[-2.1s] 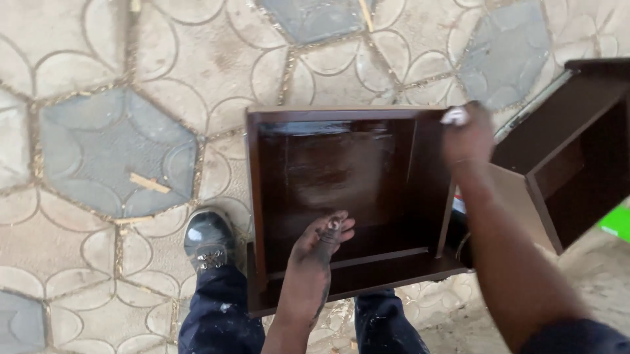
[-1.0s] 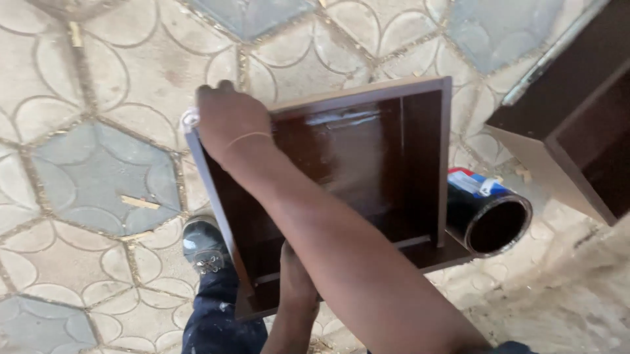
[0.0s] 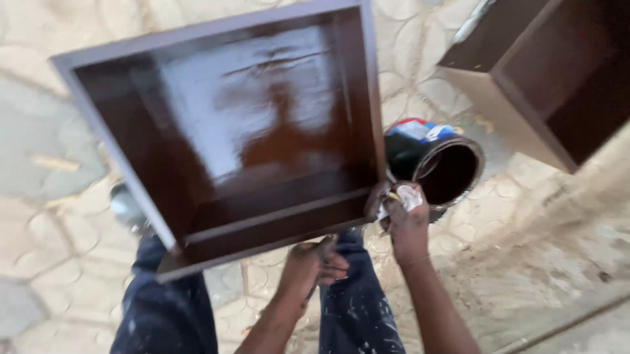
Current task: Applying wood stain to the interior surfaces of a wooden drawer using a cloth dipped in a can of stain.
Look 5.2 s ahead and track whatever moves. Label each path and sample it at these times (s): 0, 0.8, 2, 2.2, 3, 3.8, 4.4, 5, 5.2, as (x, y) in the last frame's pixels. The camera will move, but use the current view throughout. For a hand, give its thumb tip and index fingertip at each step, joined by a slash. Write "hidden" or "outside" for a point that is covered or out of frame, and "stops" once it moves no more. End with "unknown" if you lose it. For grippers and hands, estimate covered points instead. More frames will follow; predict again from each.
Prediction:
glossy dark brown wooden drawer: (241, 133) (232, 135) (248, 104) stops
stained cloth pad: (396, 200) (384, 237) (437, 164) (431, 156) (439, 186) (443, 189) (442, 188) (342, 195) (323, 179)
left hand: (332, 234)/(341, 249) (283, 245)/(270, 249) (389, 229)/(349, 195) (425, 253)/(388, 212) (360, 265)/(345, 241) (343, 261)/(337, 243) (340, 275)/(351, 270) (230, 235)/(245, 249) (223, 225)/(240, 230)
right hand: (386, 200)/(397, 195) (385, 230)/(389, 230) (434, 164)/(438, 163) (426, 158)/(429, 157) (433, 179)/(432, 177) (437, 178)/(435, 184) (439, 183)/(434, 186) (344, 187)/(337, 189) (323, 150)/(317, 165)

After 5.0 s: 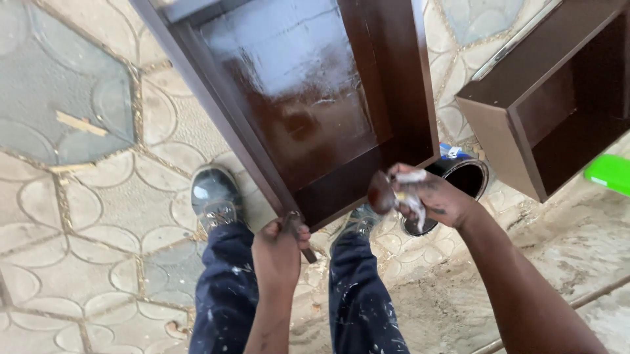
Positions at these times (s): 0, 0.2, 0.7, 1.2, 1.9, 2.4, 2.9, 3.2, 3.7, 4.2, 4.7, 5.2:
stained cloth pad: (396, 193) (378, 177) (334, 172) (305, 193) (364, 145) (311, 178) (323, 173) (316, 204) (327, 174) (375, 134) (356, 170) (322, 185)
left hand: (292, 217)/(307, 232) (288, 208)/(303, 214) (268, 187)/(285, 193) (269, 193)/(291, 207) (269, 191)/(296, 216) (279, 187)/(307, 212) (256, 196)/(303, 227) (251, 195)/(299, 226) (265, 190)/(306, 223) (293, 187)/(320, 219) (277, 191)/(317, 222) (280, 193)/(320, 224)
right hand: (402, 185)/(389, 187) (384, 151)/(371, 164) (334, 172)/(323, 171) (306, 204)/(307, 206) (367, 151)/(366, 153) (317, 178)/(320, 180) (331, 183)/(336, 175) (322, 210)/(320, 207) (326, 181)/(331, 179) (381, 145)/(377, 146) (359, 173)/(360, 172) (332, 192)/(331, 195)

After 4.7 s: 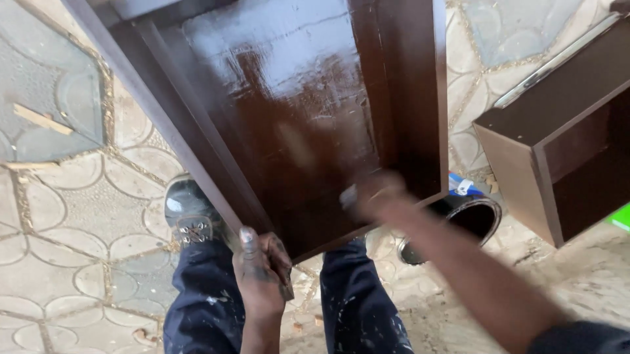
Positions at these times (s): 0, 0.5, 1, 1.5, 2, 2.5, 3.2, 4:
stained cloth pad: (351, 197) (312, 208) (342, 213) (374, 218) (408, 224) (313, 250) (301, 281) (350, 276)
left hand: (244, 233)/(290, 270) (247, 236)/(293, 273) (256, 238)/(292, 279) (240, 223)/(275, 278) (255, 277)/(295, 353) (261, 268)/(300, 292) (217, 275)/(264, 287) (289, 269)/(304, 275)
right hand: (353, 202)/(355, 199) (322, 218)/(322, 220) (389, 165)/(386, 169) (334, 230)/(337, 235) (412, 235)/(417, 218) (323, 266)/(317, 252) (304, 285)/(294, 269) (348, 281)/(347, 265)

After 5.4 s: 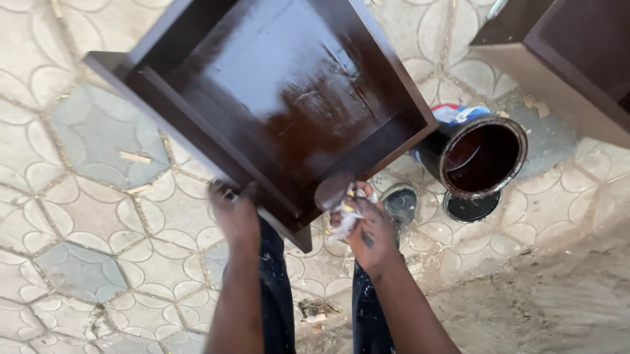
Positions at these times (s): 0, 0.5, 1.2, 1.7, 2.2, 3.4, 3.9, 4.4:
glossy dark brown wooden drawer: (276, 98) (266, 90) (279, 74) (277, 68) (277, 74) stops
stained cloth pad: (342, 205) (305, 176) (326, 176) (459, 176) (464, 142) (473, 168) (426, 172) (273, 156)
left hand: (258, 186)/(219, 183) (205, 166)/(208, 145) (165, 12)/outside (231, 16)/outside (431, 245)/(428, 210) (376, 272)/(374, 245) (316, 264)/(321, 248) (278, 213)/(282, 202)
right hand: (354, 196)/(351, 186) (311, 171)/(311, 159) (337, 181)/(337, 159) (469, 175)/(472, 174) (469, 145)/(462, 137) (470, 153)/(466, 161) (434, 169)/(423, 154) (281, 153)/(268, 153)

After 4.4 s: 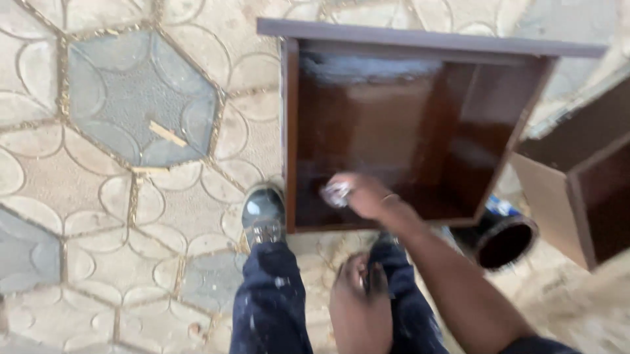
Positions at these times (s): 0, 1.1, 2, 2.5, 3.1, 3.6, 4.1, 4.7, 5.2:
stained cloth pad: (337, 194) (301, 184) (310, 224) (334, 245) (362, 186) (388, 190) hidden hidden (438, 189)
left hand: (375, 270)/(368, 255) (344, 268)/(340, 261) (329, 264)/(331, 260) (314, 268)/(317, 265) (326, 261)/(327, 257) (316, 259)/(318, 252) (322, 254)/(327, 250) (332, 257)/(338, 255) (328, 259)/(332, 256)
right hand: (348, 194)/(330, 188) (307, 189)/(302, 192) (324, 209)/(317, 215) (344, 232)/(324, 231) (369, 197)/(370, 203) (395, 201)/(393, 204) (444, 196)/(438, 197) (446, 199)/(444, 200) (408, 185)/(403, 190)

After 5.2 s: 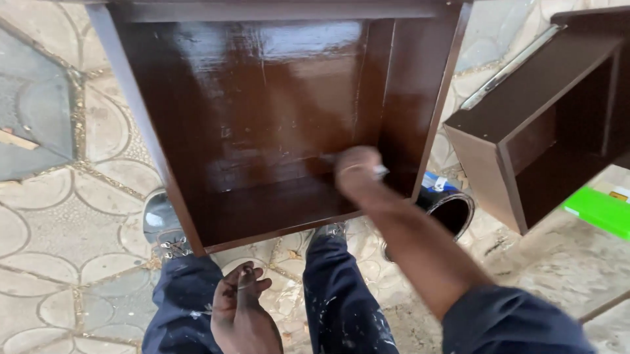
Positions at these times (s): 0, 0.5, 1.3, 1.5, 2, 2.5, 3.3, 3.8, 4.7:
glossy dark brown wooden drawer: (285, 118) (285, 118) (285, 118) (285, 118) (285, 118) (285, 118) (285, 118) (285, 118) (289, 146)
stained cloth pad: (378, 170) (379, 184) (382, 212) (229, 252) (401, 213) (203, 271) (226, 264) (280, 253) (365, 294)
left hand: (247, 271)/(254, 266) (239, 263)/(248, 260) (200, 261)/(211, 260) (190, 264)/(199, 262) (164, 268)/(176, 264) (132, 289)/(146, 284) (194, 272)/(197, 267) (211, 169)/(201, 145) (164, 93)/(134, 92)
right hand: (347, 169)/(343, 174) (383, 187)/(382, 188) (375, 219)/(375, 205) (241, 262)/(235, 238) (398, 209)/(398, 203) (222, 272)/(208, 250) (231, 257)/(242, 249) (290, 238)/(295, 231) (385, 278)/(380, 262)

